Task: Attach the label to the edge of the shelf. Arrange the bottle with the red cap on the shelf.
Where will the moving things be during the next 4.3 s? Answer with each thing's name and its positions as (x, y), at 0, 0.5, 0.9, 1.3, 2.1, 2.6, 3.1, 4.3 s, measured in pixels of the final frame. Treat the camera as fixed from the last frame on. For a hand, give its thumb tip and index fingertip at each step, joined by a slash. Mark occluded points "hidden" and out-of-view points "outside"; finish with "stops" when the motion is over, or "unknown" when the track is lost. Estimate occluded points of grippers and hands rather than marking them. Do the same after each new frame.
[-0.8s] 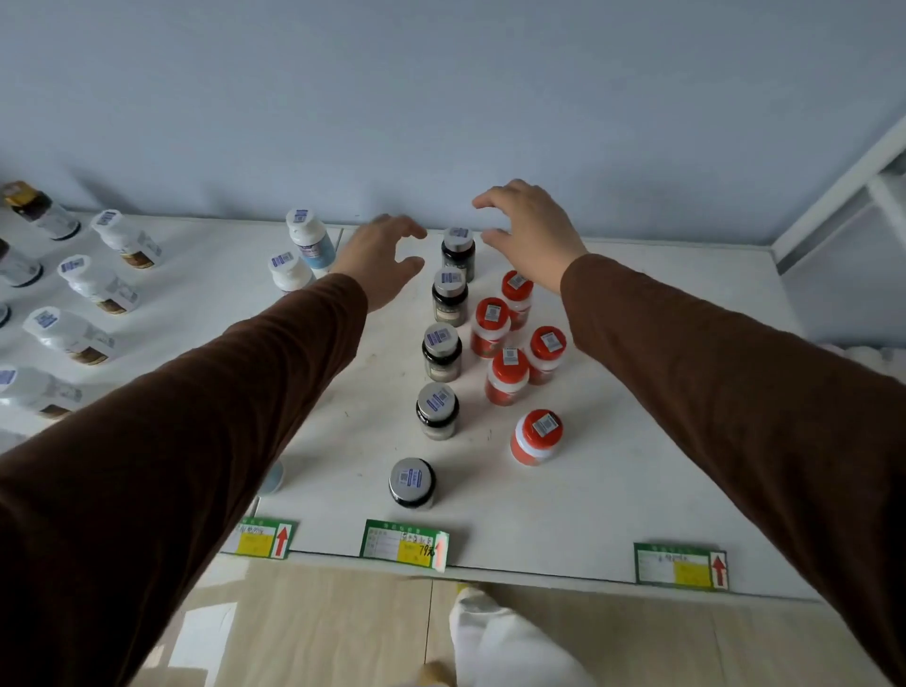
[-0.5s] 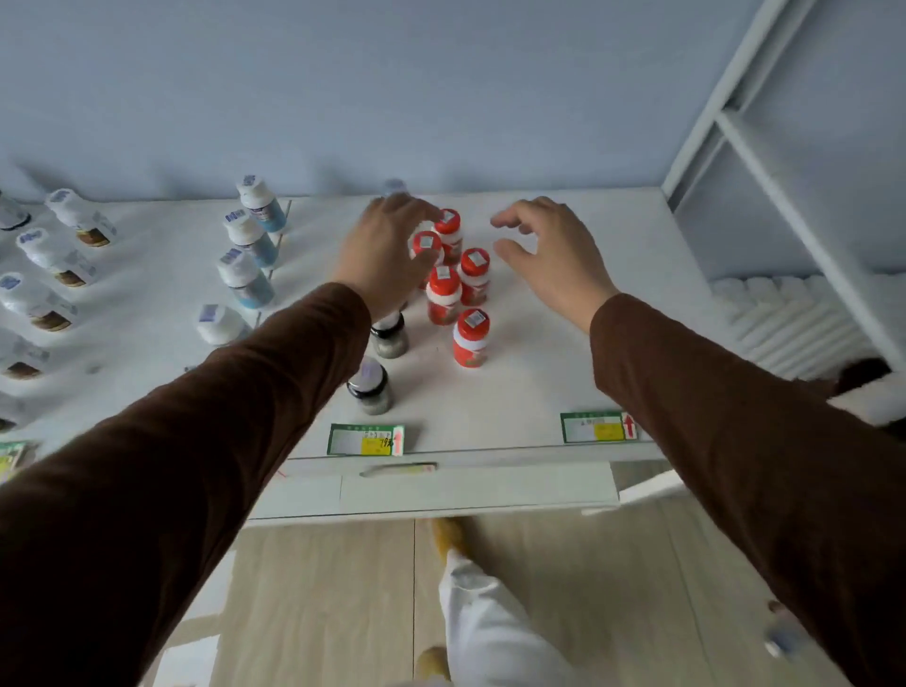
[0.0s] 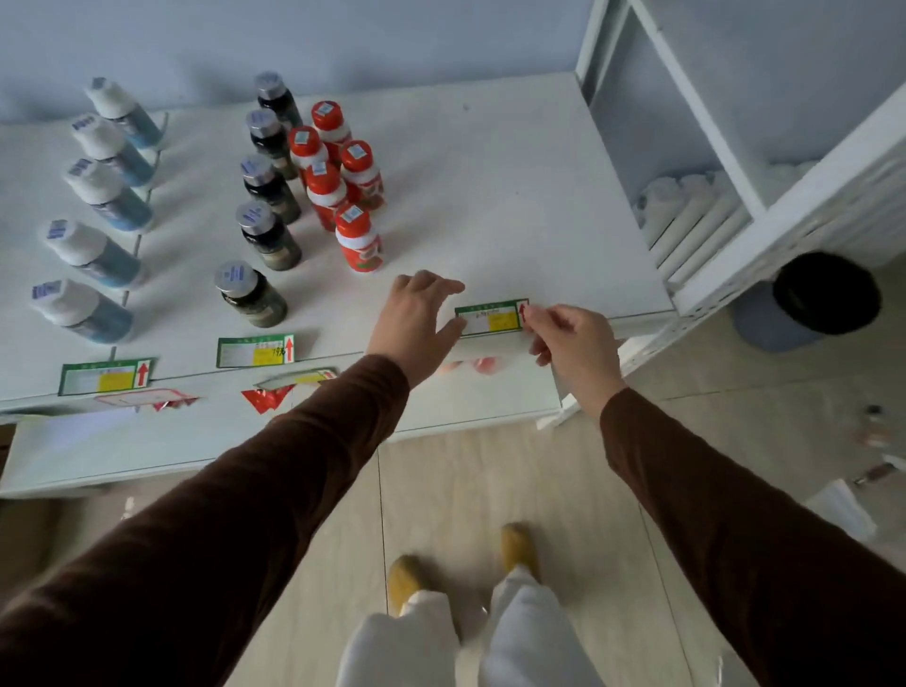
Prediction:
red bottle with red cap: (358, 238) (358, 238) (358, 238) (358, 238) (362, 233) (404, 166) (484, 247) (487, 252)
red bottle with red cap: (361, 173) (361, 173) (361, 173) (361, 173) (361, 173) (361, 173) (361, 173) (394, 172)
left hand: (460, 319)/(459, 289) (477, 321)/(466, 304) (478, 322)/(465, 306) (454, 331)/(445, 306) (380, 254)/(354, 226) (375, 161)/(409, 167) (458, 275)/(459, 232) (396, 181)/(385, 180)
right hand: (528, 306)/(526, 337) (521, 313)/(502, 367) (519, 319)/(500, 363) (517, 320)/(503, 380) (364, 226)/(338, 209) (383, 96)/(408, 120) (486, 246)/(469, 220) (383, 146)/(385, 138)

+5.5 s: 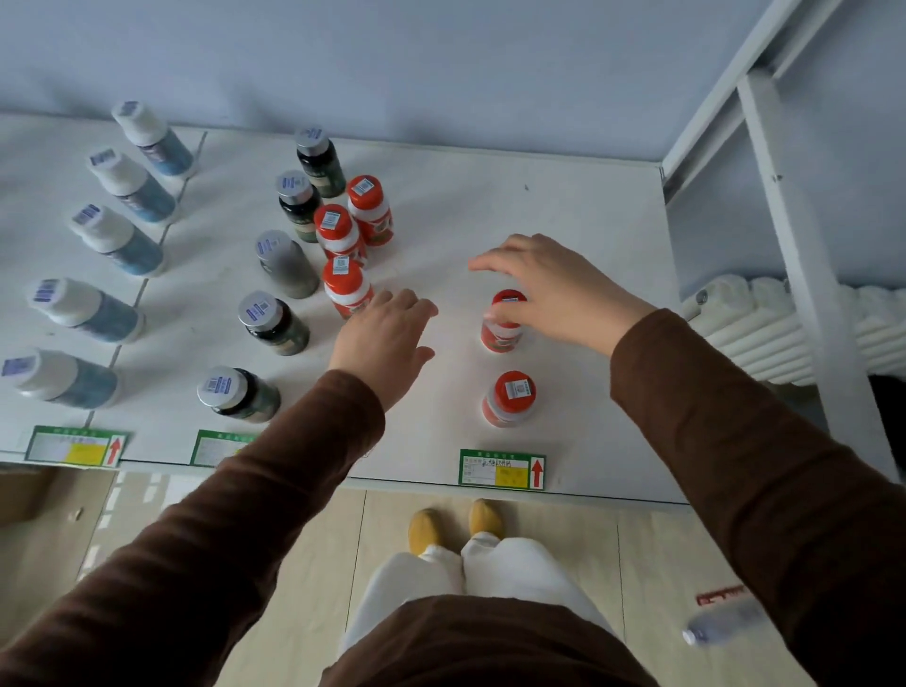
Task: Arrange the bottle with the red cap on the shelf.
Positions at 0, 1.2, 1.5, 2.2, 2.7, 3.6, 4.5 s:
red bottle with red cap: (347, 285) (489, 212) (504, 218) (506, 238) (507, 250) stops
red bottle with red cap: (369, 208) (369, 208) (369, 208) (369, 208) (401, 221) (510, 176) (507, 174)
left hand: (433, 345)/(432, 304) (461, 216)/(490, 224) (501, 254)/(483, 220) (402, 279)/(378, 245) (416, 245)/(396, 231) (508, 211)/(498, 181) (375, 282)/(330, 252)
right hand: (487, 309)/(470, 265) (479, 150)/(497, 166) (512, 221)/(502, 190) (399, 204)/(352, 165) (399, 212)/(397, 195) (509, 178)/(502, 150) (353, 225)/(322, 212)

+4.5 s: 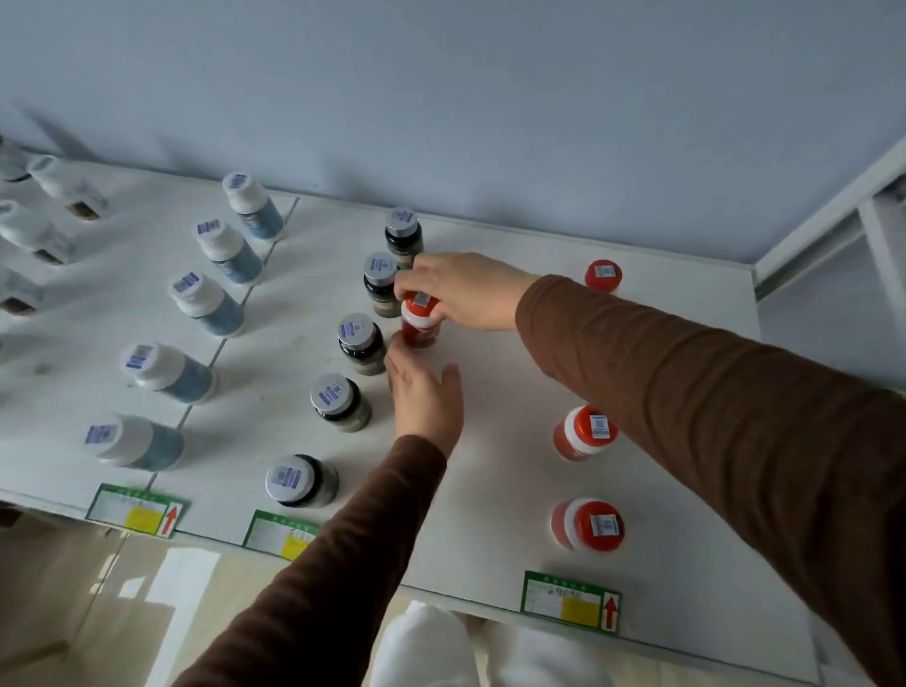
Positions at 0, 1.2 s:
red bottle with red cap: (420, 317) (602, 235)
left hand: (450, 371)/(408, 335) (574, 261)/(579, 221)
right hand: (436, 315)/(407, 298) (605, 230)/(593, 207)

